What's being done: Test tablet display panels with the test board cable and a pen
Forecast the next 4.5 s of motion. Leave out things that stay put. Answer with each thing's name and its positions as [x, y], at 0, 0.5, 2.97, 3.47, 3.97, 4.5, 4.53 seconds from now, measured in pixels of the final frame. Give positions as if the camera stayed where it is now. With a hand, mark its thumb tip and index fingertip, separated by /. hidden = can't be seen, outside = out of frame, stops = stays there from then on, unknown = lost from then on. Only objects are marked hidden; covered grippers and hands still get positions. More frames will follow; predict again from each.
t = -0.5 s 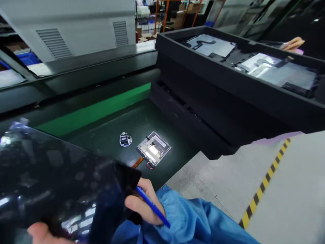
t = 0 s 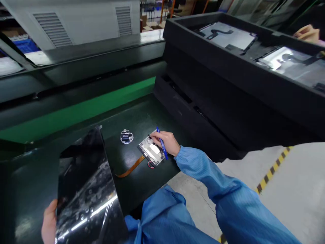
blue marker pen: [162, 144] [162, 143] [145, 217] [185, 207] [140, 226] [98, 152] [101, 149]
tablet display panel: [85, 187] [95, 187] [107, 192] [107, 192] [113, 183] [116, 181] [116, 181]
clear protective film: hidden hidden [90, 199] [117, 194] [84, 238] [24, 216] [25, 212]
right hand: [152, 136]/[150, 138] [152, 137]/[150, 138] [111, 218]/[125, 215] [149, 215]/[170, 241] [112, 238]/[92, 240] [91, 180]/[68, 125] [92, 176]/[71, 123]

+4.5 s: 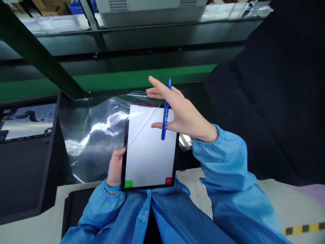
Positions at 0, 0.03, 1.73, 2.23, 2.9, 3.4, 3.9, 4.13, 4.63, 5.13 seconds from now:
blue marker pen: [166, 110] [169, 108] [203, 96] [199, 95] [198, 98] [199, 99] [205, 99] [207, 98] [218, 99] [141, 209]
tablet display panel: [151, 146] [151, 146] [181, 123] [174, 123] [171, 148] [174, 148] [168, 141] [165, 138] [159, 137] [153, 139]
clear protective film: [109, 132] [109, 130] [169, 96] [162, 96] [151, 104] [152, 103] [157, 100] [158, 102] [156, 117] [133, 156]
right hand: [152, 130]/[149, 77] [154, 128]/[151, 76] [201, 89]/[184, 82] [195, 89]/[179, 82] [187, 87]/[176, 85] [191, 87]/[178, 86] [198, 87]/[184, 85] [200, 87]/[185, 86] [204, 85]/[186, 89] outside/[124, 225]

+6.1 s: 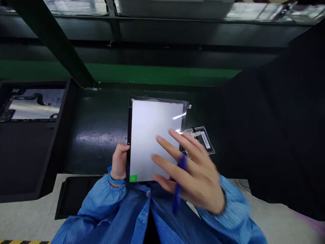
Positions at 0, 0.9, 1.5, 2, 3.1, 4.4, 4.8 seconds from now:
blue marker pen: [179, 183] [206, 143] [207, 142] hidden [172, 152] [185, 126] [183, 151]
tablet display panel: [156, 140] [140, 137] [130, 135] [140, 167] [133, 151] [132, 155] [126, 58]
orange test board ribbon cable: hidden [175, 145] [175, 145] hidden [164, 146] stops
right hand: [152, 170]/[143, 151] [199, 132]/[195, 131] [199, 132]/[194, 131] unknown

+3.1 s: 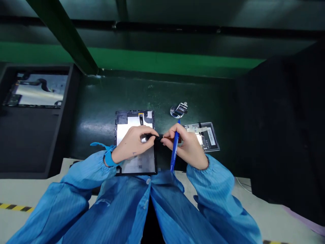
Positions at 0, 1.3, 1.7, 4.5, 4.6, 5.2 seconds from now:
blue marker pen: [175, 146] [191, 120] [187, 145] [210, 148] [210, 147] [196, 143]
tablet display panel: [135, 142] [132, 148] [131, 46] [104, 52] stops
tablet display panel: [38, 91] [38, 91] [38, 91] [137, 129] [137, 124] [146, 130]
orange test board ribbon cable: [168, 139] [165, 140] [165, 140] [192, 129] [192, 128] [175, 132]
left hand: [154, 137]/[160, 138] [111, 162]/[133, 158] [135, 11]/outside [156, 125]/[154, 125] [158, 133]/[154, 133] [144, 95]/[160, 90]
right hand: [162, 139]/[172, 139] [186, 111]/[187, 100] [184, 136]/[182, 129] [191, 133]/[196, 129] [191, 133]/[196, 128] [183, 131]/[187, 125]

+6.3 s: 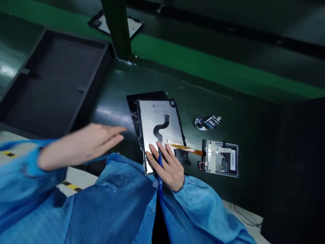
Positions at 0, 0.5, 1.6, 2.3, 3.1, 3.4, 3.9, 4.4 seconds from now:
blue marker pen: [160, 169] [185, 178] [174, 174] [212, 160] [214, 158] [214, 159] [212, 158] [209, 158]
tablet display panel: [161, 134] [162, 128] [161, 127] [162, 132] [165, 127] stops
orange test board ribbon cable: [185, 148] [185, 148] [185, 148] [187, 151] [199, 147] [199, 147] [198, 147] [195, 149]
left hand: [126, 142]/[132, 133] [144, 130]/[144, 119] [138, 139]/[137, 124] [175, 104]/[165, 127] [182, 144]/[181, 146] [181, 142]/[180, 146] [182, 145]/[181, 148] [184, 148]/[182, 150]
right hand: [152, 160]/[146, 153] [171, 166]/[167, 151] [157, 151]/[160, 163] [192, 150]/[202, 151] [191, 145]/[205, 149] [190, 146]/[205, 150] [189, 146]/[203, 150] [187, 148]/[200, 152]

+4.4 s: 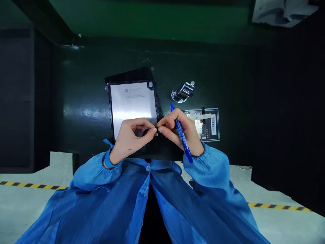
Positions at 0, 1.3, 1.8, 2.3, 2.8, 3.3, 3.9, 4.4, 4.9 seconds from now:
blue marker pen: [181, 133] hidden [215, 126] [226, 137] [170, 154] [232, 109] [235, 215] [260, 225] hidden
tablet display panel: [134, 113] [96, 72] [116, 122] [132, 123] [139, 124] [144, 129] [150, 135] [151, 134] [148, 129]
orange test board ribbon cable: [165, 127] [178, 128] [178, 128] [178, 128] [178, 128] hidden hidden hidden hidden
clear protective film: hidden hidden hidden hidden hidden hidden [143, 158] [155, 160] [152, 146]
left hand: [157, 130]/[155, 133] [89, 115]/[101, 111] [99, 126]/[90, 122] [110, 130]/[104, 128] [107, 130]/[114, 128] unknown

